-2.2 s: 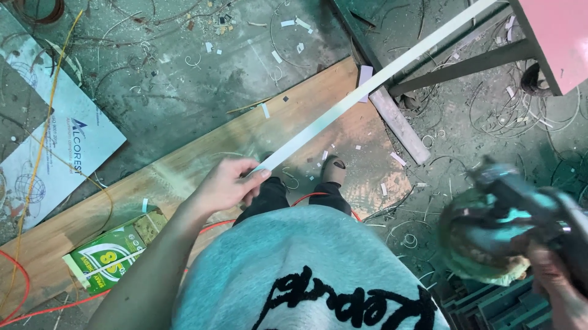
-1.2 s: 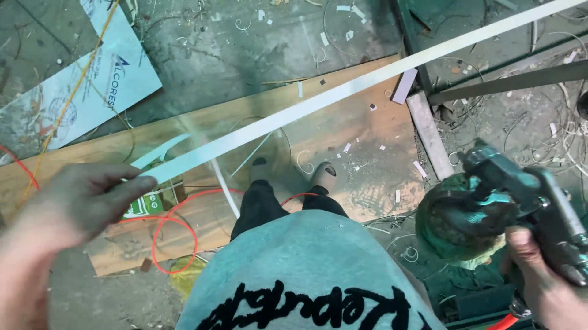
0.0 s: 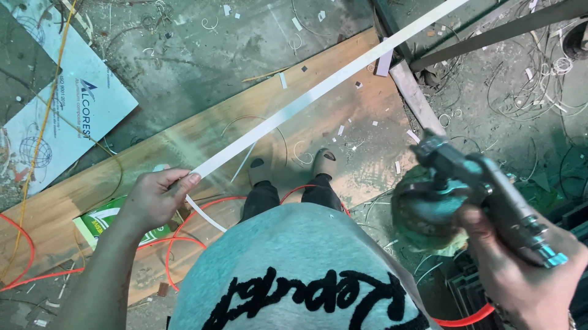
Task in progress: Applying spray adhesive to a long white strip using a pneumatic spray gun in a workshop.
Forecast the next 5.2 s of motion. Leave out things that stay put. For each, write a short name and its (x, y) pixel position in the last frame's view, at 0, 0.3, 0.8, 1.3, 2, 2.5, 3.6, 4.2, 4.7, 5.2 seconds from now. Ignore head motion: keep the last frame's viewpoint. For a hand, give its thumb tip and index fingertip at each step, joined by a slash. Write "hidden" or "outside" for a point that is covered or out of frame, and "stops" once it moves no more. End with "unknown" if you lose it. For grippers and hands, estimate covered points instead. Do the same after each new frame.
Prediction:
long white strip: (312, 94) (314, 93) (315, 92) (315, 91) (322, 88) (306, 96) hidden hidden (224, 154) (220, 169)
pneumatic spray gun: (459, 194) (445, 202) (465, 199) (471, 198) (502, 199) (419, 230) (431, 202) (418, 201) (389, 255) (328, 312)
left hand: (195, 180)/(198, 190) (196, 179)/(196, 193) (197, 178)/(201, 185) (198, 176)/(200, 188) (200, 174)/(204, 181) (202, 172)/(205, 180) unknown
right hand: (468, 212)/(485, 185) (453, 225)/(471, 198) (467, 218)/(484, 197) (472, 211)/(487, 200) (485, 224)/(489, 218) (427, 257)/(435, 221) (456, 217)/(461, 173) (435, 213)/(430, 186) (395, 270)/(405, 290) (328, 325)/(345, 297)

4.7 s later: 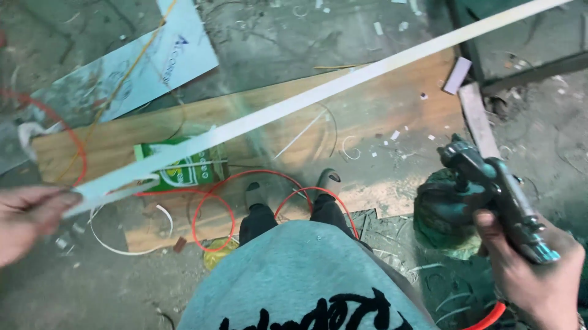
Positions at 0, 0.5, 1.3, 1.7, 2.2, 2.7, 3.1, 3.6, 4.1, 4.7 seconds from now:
long white strip: (299, 103) (296, 109) (293, 110) (290, 112) (289, 112) (290, 113) (290, 114) (278, 118) (263, 124) (269, 129)
pneumatic spray gun: (473, 197) (409, 220) (406, 225) (377, 236) (383, 241) (412, 238) (340, 251) (303, 269) (293, 288) (294, 312)
left hand: (74, 197)/(78, 193) (148, 183)/(150, 183) (151, 182)/(155, 185) (152, 184)/(155, 182) (154, 183)/(159, 185) (155, 183)/(160, 187) (157, 181)/(162, 187) (160, 172)/(167, 175) (166, 170)/(172, 174) (170, 181)/(175, 186)
right hand: (481, 210)/(484, 239) (411, 227)/(430, 208) (405, 238)/(415, 234) (373, 254)/(385, 259) (380, 262)/(396, 243) (408, 253)/(423, 268) (337, 279)/(351, 249) (292, 297)/(304, 275) (285, 317)/(311, 288) outside/(306, 305)

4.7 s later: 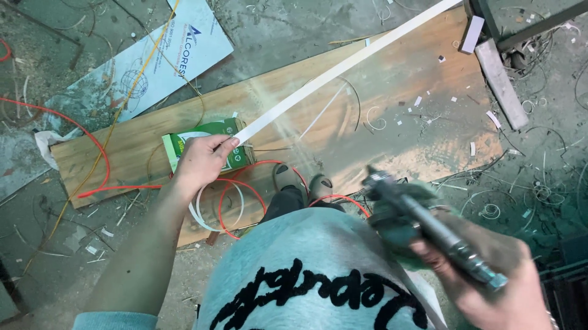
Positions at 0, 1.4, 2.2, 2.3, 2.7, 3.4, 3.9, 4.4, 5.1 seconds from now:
long white strip: (331, 75) (256, 107) (264, 104) (263, 105) (266, 105) (247, 125) (213, 130) (211, 126) (212, 123)
pneumatic spray gun: (418, 225) (316, 221) (322, 242) (309, 252) (338, 244) (347, 248) (276, 254) (247, 252) (242, 256)
left hand: (235, 140)/(237, 148) (174, 162)/(163, 181) (184, 159)/(180, 176) (183, 159)/(175, 178) (185, 160)/(183, 176) (152, 193)/(132, 215) (95, 204)/(88, 224) (110, 197)/(113, 211) (114, 192)/(117, 205)
right hand: (417, 256)/(429, 216) (314, 236)/(337, 214) (321, 271)/(343, 247) (307, 275)/(321, 247) (335, 269)/(353, 261) (343, 270)/(361, 249) (270, 276)/(293, 244) (240, 274)/(262, 262) (235, 279)/(254, 262)

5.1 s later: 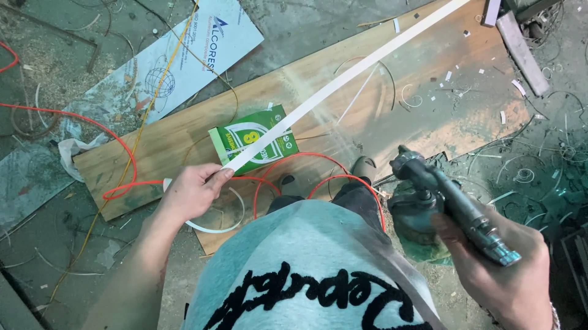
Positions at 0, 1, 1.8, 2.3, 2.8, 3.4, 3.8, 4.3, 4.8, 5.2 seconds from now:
long white strip: (331, 88) (314, 110) (334, 118) (320, 125) (321, 128) (321, 126) (322, 124) (297, 135) (202, 163) (209, 166)
pneumatic spray gun: (434, 204) (472, 208) (396, 244) (378, 249) (382, 264) (398, 259) (374, 273) (345, 258) (322, 258) (332, 260)
left hand: (230, 172)/(230, 186) (94, 301)/(101, 309) (202, 231)/(203, 237) (215, 216)/(219, 225) (220, 216)/(222, 226) (222, 216)/(225, 225) (221, 213)/(227, 214) (185, 222)/(175, 243) (21, 295)/outside (47, 281)/(40, 306)
right hand: (438, 226)/(446, 209) (485, 230)/(480, 214) (404, 265)/(402, 235) (382, 273)/(392, 269) (386, 283)/(398, 297) (401, 281)/(415, 290) (378, 296)/(376, 271) (345, 288)/(351, 249) (330, 276)/(340, 283) (339, 279)/(348, 275)

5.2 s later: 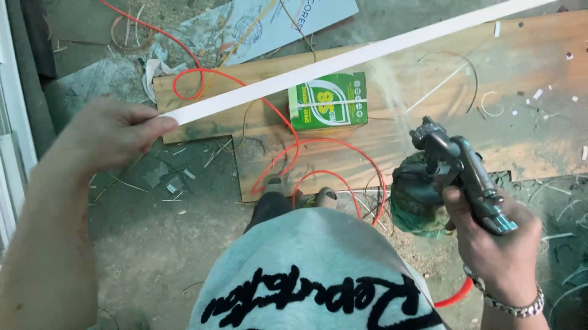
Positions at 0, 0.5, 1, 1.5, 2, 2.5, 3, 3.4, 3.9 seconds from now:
long white strip: (335, 64) (327, 80) (318, 90) (318, 91) (317, 91) (317, 94) (323, 106) (337, 104) (339, 106)
pneumatic spray gun: (441, 179) (382, 193) (360, 201) (362, 210) (359, 219) (365, 219) (349, 217) (359, 179) (358, 157)
left hand: (172, 122)/(158, 144) (210, 127)/(200, 143) (224, 132)/(208, 146) (226, 131)/(212, 147) (225, 131)/(212, 148) (226, 135)/(214, 151) (236, 143)/(224, 158) (270, 132)/(260, 142) (303, 121)/(294, 128)
right hand: (449, 194)/(450, 200) (385, 204)/(394, 229) (363, 213)/(372, 226) (360, 221)/(370, 240) (359, 229)/(372, 263) (362, 238)/(372, 240) (346, 230)/(353, 227) (359, 188)/(363, 204) (356, 160)/(361, 163)

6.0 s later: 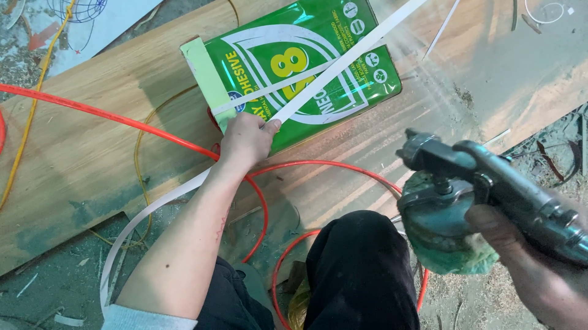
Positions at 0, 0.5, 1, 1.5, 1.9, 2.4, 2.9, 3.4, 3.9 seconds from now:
left hand: (279, 123)/(271, 142) (277, 121)/(271, 140) (270, 134)/(261, 157) unknown

